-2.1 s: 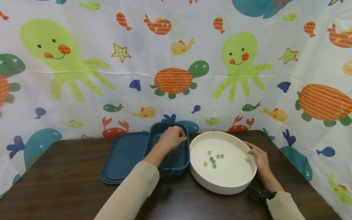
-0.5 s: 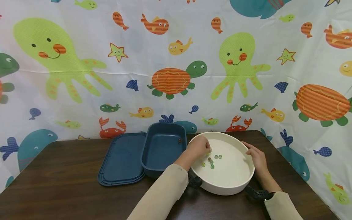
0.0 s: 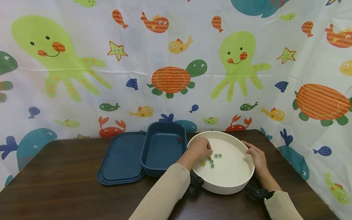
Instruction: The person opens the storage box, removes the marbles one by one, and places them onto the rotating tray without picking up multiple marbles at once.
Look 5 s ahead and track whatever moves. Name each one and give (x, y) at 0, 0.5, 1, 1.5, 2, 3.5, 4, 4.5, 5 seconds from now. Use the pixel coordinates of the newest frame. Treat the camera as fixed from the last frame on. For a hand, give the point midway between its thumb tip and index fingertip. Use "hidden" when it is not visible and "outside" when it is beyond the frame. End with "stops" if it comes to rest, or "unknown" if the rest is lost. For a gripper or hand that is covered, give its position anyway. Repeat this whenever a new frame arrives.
left hand: (199, 151) (198, 141) (185, 130) (173, 132) (170, 138) (171, 139) (181, 134) (193, 144) (194, 152)

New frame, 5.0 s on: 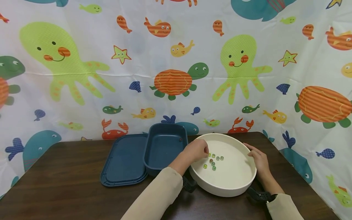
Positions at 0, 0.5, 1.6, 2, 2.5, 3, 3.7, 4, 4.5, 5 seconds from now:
reddish-brown glass marble: hidden hidden hidden hidden hidden hidden (189, 128) (197, 133) (213, 147) (220, 156)
left hand: (196, 154) (195, 156) (174, 131) (170, 134) (171, 140) (171, 139) (178, 129) (186, 133) (201, 147) (208, 156)

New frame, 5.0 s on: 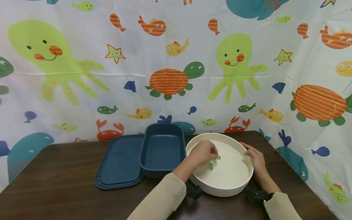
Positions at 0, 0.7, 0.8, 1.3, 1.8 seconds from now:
left hand: (205, 156) (202, 158) (202, 158) (203, 158) (199, 152)

